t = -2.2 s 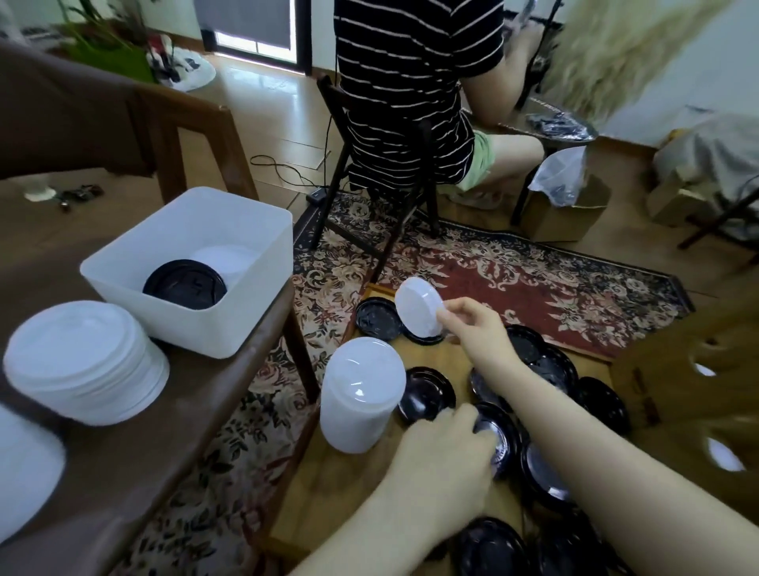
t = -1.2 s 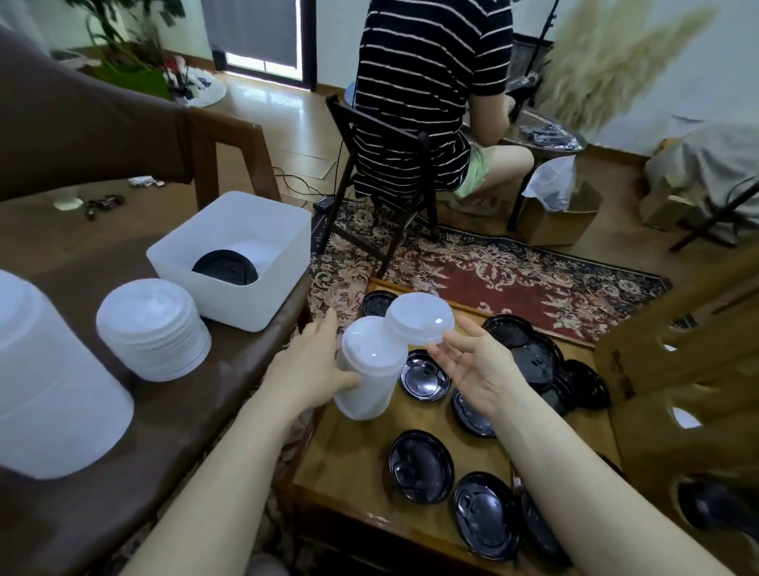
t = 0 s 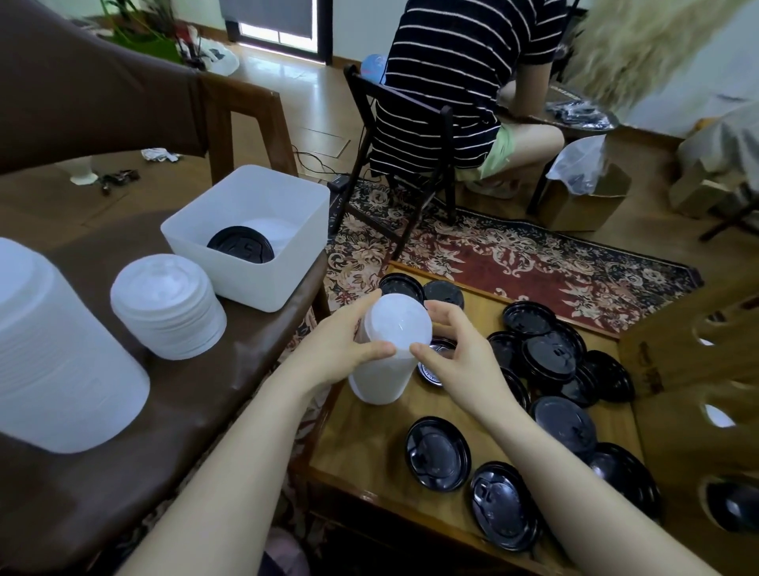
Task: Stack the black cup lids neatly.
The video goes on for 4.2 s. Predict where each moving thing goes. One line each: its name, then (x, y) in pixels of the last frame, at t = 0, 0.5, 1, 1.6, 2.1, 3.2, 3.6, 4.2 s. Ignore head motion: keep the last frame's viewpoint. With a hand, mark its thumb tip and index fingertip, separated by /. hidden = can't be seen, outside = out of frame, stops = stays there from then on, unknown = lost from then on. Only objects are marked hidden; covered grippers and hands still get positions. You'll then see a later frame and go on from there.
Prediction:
black cup lid: (438, 453) (438, 453) (438, 453) (451, 470) (464, 430) (448, 417) (466, 436) hidden
black cup lid: (503, 505) (503, 505) (503, 505) (498, 495) (498, 481) (524, 428) (487, 423) (463, 426)
left hand: (396, 344)/(381, 283) (372, 323)/(380, 294) (469, 369)/(474, 340) (448, 508)/(460, 438) (462, 403)/(463, 413) (448, 402)/(440, 380) (458, 404)/(463, 387) (473, 420)/(464, 392)
right hand: (410, 342)/(420, 303) (407, 351)/(413, 325) (536, 421)/(531, 386) (505, 543)/(502, 447) (500, 493)/(520, 410) (544, 434)/(538, 426) (529, 431)/(519, 448) (545, 426)/(577, 389)

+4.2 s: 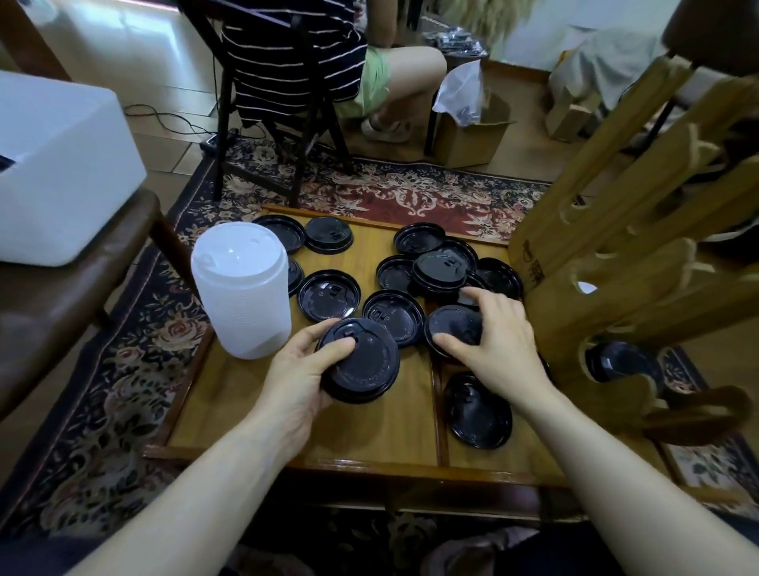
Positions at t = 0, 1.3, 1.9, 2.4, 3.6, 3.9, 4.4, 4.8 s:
black cup lid: (454, 329) (380, 355) (367, 363) (367, 362) hidden hidden hidden hidden
black cup lid: (478, 411) hidden (478, 409) (470, 406) (385, 351) (382, 348) (379, 361) (366, 349)
left hand: (354, 342)/(345, 317) (381, 358)/(370, 304) (364, 362)/(361, 311) (369, 365)/(364, 313) (365, 334)/(364, 305) (357, 334)/(365, 306) (373, 365)/(372, 316) (360, 346)/(354, 304)
right hand: (434, 332)/(462, 289) (370, 404)/(383, 309) (465, 444)/(454, 364) (450, 447)/(461, 422) (428, 340)/(414, 331) (404, 368)/(402, 318) (404, 381)/(401, 326) (459, 355)/(457, 343)

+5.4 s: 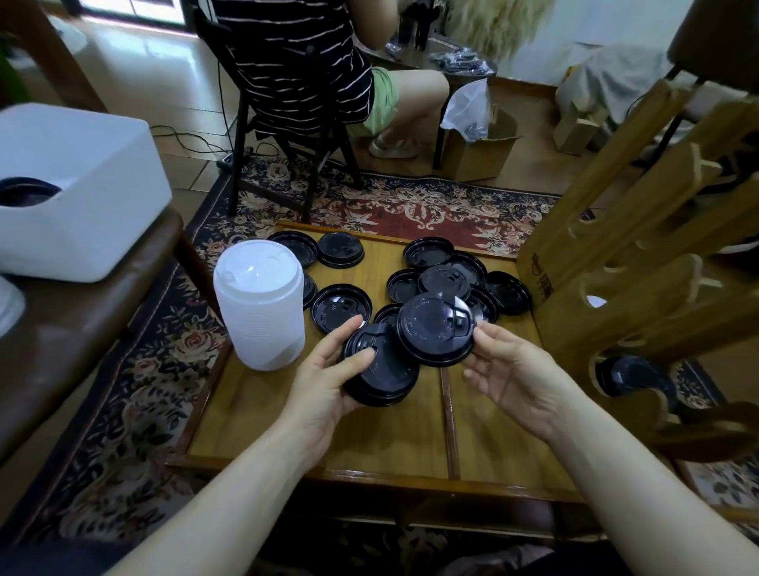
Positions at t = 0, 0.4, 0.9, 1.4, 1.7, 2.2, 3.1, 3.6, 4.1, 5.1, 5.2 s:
black cup lid: (435, 328) (414, 339) (397, 357) (389, 365) (379, 365) (376, 367) hidden hidden hidden hidden hidden
black cup lid: (544, 376) (544, 376) (544, 376) (544, 376) (524, 373) (478, 338) (386, 342) (376, 359) (383, 366) (355, 360) (354, 359)
black cup lid: (388, 316) (388, 316) (388, 316) (388, 316) (388, 316) (388, 316) (388, 316) (388, 316) (388, 316) (401, 329) (408, 332)
left hand: (375, 357)/(365, 316) (374, 354)/(370, 319) (383, 354)/(376, 321) (389, 363)/(379, 317) (376, 365)/(363, 311) (362, 341)/(370, 316) (344, 327)/(369, 317) (363, 332)/(370, 316) (391, 365)/(372, 328) (356, 338)/(348, 319) (353, 336)/(344, 317)
right hand: (466, 334)/(457, 320) (452, 331)/(432, 333) (427, 349)/(415, 363) (417, 362)/(414, 351) (484, 372)/(509, 349) (490, 337)/(496, 345) (429, 353)/(416, 357) (422, 349)/(419, 362) (405, 373)/(408, 355) (411, 382)/(403, 333) (413, 396)/(400, 349)

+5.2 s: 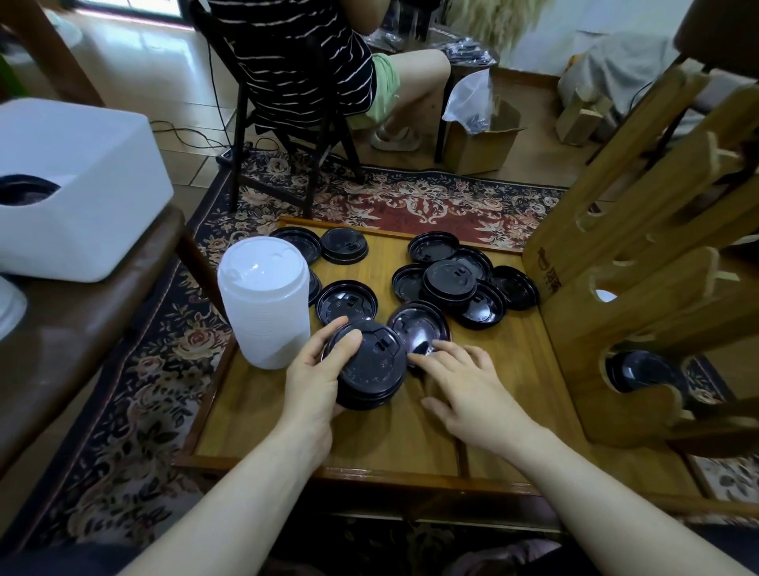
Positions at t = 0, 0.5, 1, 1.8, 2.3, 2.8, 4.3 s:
black cup lid: (417, 329) (428, 347) (441, 315) (406, 344) (399, 352) (410, 350) (392, 304)
black cup lid: (449, 279) (449, 279) (449, 279) (449, 279) (449, 279) (449, 279) (465, 264)
left hand: (360, 334)/(351, 314) (354, 331)/(344, 313) (365, 332)/(358, 316) (364, 336)/(369, 316) (382, 342)/(378, 313) (405, 340)/(402, 308) (385, 294)/(382, 278)
right hand: (421, 393)/(407, 346) (435, 349)/(439, 353) (473, 322)/(456, 312) (433, 346)/(429, 340) (430, 340)/(423, 340) (441, 343)/(426, 333) (439, 280)/(468, 235)

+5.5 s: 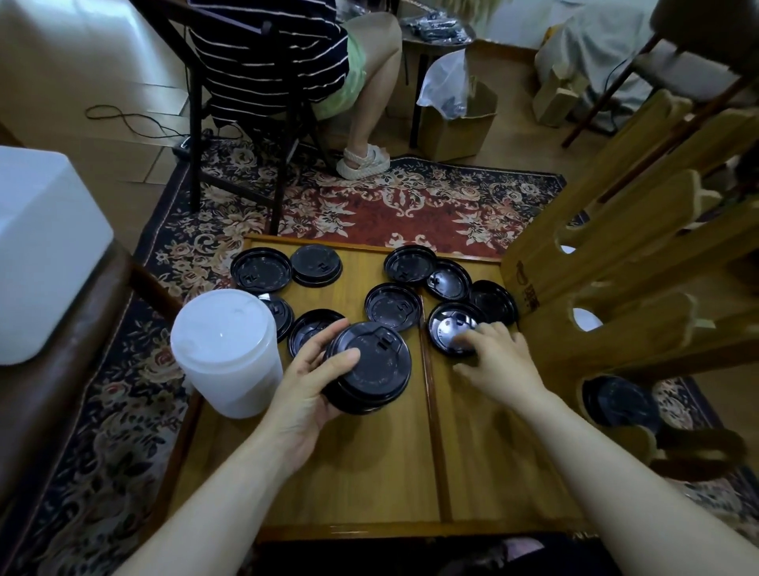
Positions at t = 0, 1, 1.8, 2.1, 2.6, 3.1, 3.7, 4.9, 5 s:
black cup lid: (455, 329) (412, 338) (385, 343) (379, 352) (383, 366) (378, 366) (390, 417) hidden hidden
black cup lid: (492, 303) (492, 303) (492, 303) (492, 303) (492, 303) (492, 304) (437, 346) (384, 391) (384, 391)
left hand: (360, 357)/(354, 318) (361, 354)/(356, 317) (345, 346)/(357, 317) (370, 354)/(362, 313) (385, 374)/(372, 317) (378, 375)/(370, 325) (400, 414)/(383, 368) (409, 451)/(370, 336) (407, 438)/(379, 341)
right hand: (453, 360)/(452, 331) (444, 336)/(424, 330) (405, 352)/(395, 321) (401, 367)/(395, 324) (398, 384)/(396, 334) (473, 334)/(481, 309) (463, 347)/(451, 339) (403, 395)/(406, 365) (402, 395)/(404, 366)

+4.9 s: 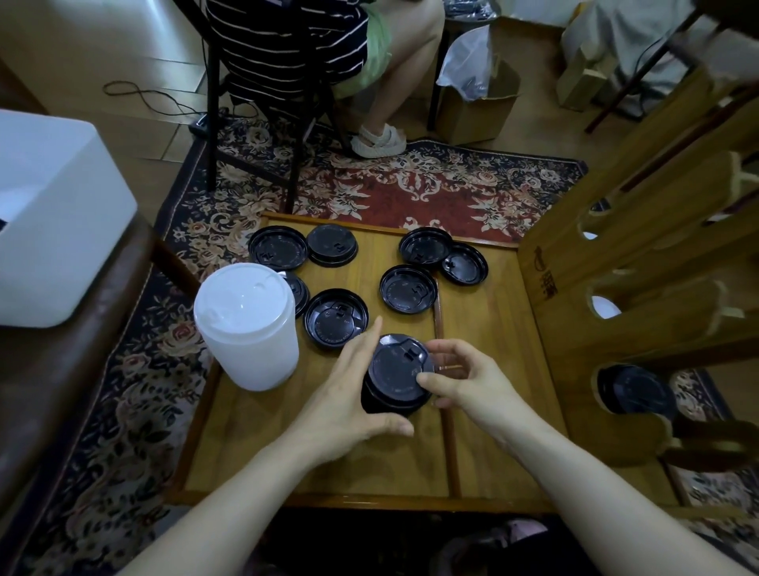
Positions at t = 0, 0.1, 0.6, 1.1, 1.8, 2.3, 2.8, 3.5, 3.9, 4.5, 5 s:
black cup lid: (408, 289) (408, 289) (409, 290) (444, 299) (394, 360) (398, 358) (400, 353) (404, 362) hidden hidden hidden
black cup lid: (426, 247) (426, 247) (426, 247) (426, 247) (426, 247) (426, 247) (433, 263) (469, 298) (419, 352) (401, 361) (398, 359)
black cup lid: (464, 264) (464, 264) (464, 264) (464, 264) (464, 264) (464, 264) (480, 280) (484, 291) (487, 299) stops
left hand: (422, 427)/(386, 315) (421, 415)/(395, 320) (409, 405)/(394, 327) (407, 401)/(390, 320) (416, 393)/(382, 311) (422, 404)/(396, 311) (419, 403)/(401, 318) (424, 405)/(400, 320) (422, 408)/(390, 310) (424, 404)/(396, 304) (423, 401)/(398, 316)
right hand: (417, 374)/(421, 345) (416, 374)/(419, 346) (428, 330)/(412, 308) (471, 303)/(463, 292) (423, 360)/(422, 338) (451, 297)/(452, 261) (461, 290)/(448, 268) (488, 302)/(484, 308) (451, 351)/(435, 350) (424, 364)/(428, 341) (426, 348)/(423, 344)

